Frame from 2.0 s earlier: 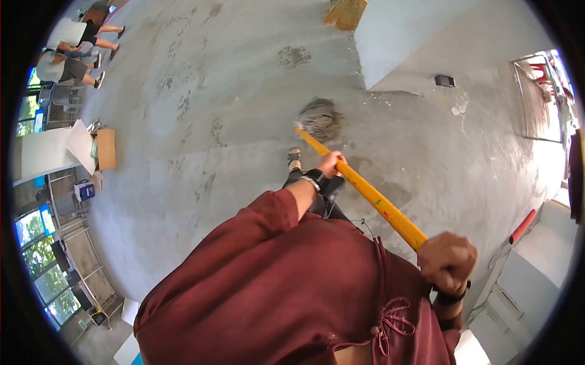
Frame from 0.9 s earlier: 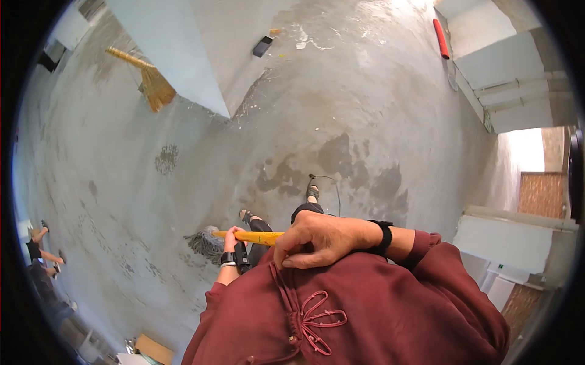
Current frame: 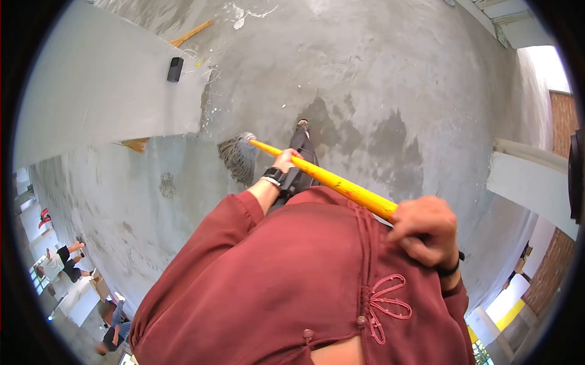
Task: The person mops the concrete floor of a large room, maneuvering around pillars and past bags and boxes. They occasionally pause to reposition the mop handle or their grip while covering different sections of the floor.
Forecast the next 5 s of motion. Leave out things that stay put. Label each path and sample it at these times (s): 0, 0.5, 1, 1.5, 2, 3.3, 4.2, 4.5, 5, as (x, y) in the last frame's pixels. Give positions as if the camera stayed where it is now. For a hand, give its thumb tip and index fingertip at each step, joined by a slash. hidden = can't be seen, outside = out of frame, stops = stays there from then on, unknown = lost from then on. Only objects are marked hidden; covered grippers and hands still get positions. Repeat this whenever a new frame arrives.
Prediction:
string mop with yellow handle: (300, 163) (383, 39) (402, 87) (447, 99) (502, 103) (525, 141) (544, 176) (541, 157) (540, 116)
left hand: (293, 151)/(293, 153) (381, 53)/(379, 56) (359, 92)/(359, 95) (381, 98)/(381, 99) (464, 103)/(464, 102) (499, 123)/(500, 123) (525, 180)/(525, 181) (526, 155)/(525, 155) (520, 104)/(521, 105)
right hand: (399, 238)/(395, 240) (471, 103)/(470, 95) (501, 125)/(503, 120) (527, 115)/(527, 115) (551, 135)/(553, 131) (547, 179)/(547, 177) (564, 182)/(564, 182) (556, 183)/(557, 182) (558, 137)/(558, 137)

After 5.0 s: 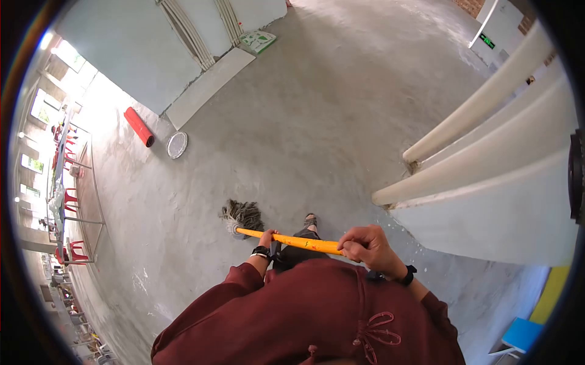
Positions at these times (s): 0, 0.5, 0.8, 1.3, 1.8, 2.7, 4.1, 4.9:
string mop with yellow handle: (280, 238) (265, 167) (280, 107) (295, 43) outside outside outside outside
left hand: (273, 229)/(275, 231) (262, 190)/(262, 192) (266, 145)/(267, 147) (282, 85)/(284, 86) (322, 16)/(322, 16) (306, 10)/(307, 9) outside outside
right hand: (351, 241)/(344, 246) (287, 87)/(282, 93) (293, 30)/(292, 35) outside outside outside outside outside

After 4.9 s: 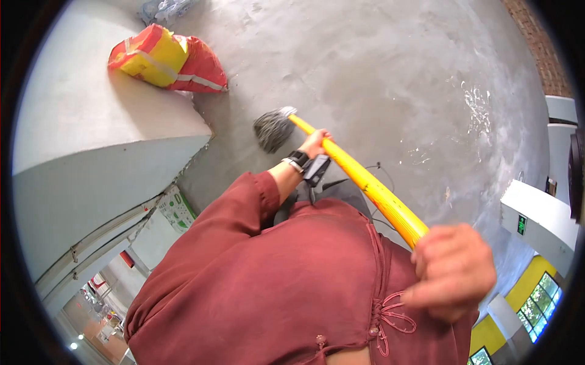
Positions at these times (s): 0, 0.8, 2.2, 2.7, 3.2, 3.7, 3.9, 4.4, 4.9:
string mop with yellow handle: (331, 149) (366, 32) outside outside outside outside outside outside outside
left hand: (328, 131)/(325, 135) (326, 60)/(325, 62) outside outside outside outside outside outside (394, 17)/(392, 13)
right hand: (424, 295)/(411, 294) (475, 11)/(473, 7) unknown

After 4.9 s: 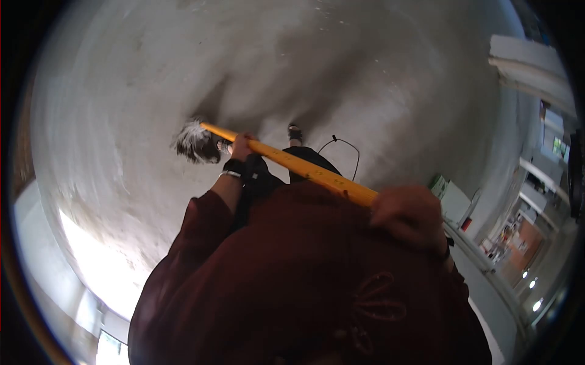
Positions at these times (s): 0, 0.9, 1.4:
string mop with yellow handle: (258, 147) (319, 20) (208, 33)
left hand: (247, 129)/(246, 135) (318, 50)/(320, 52) (192, 54)/(190, 57)
right hand: (384, 222)/(375, 221) (534, 59)/(530, 95) outside

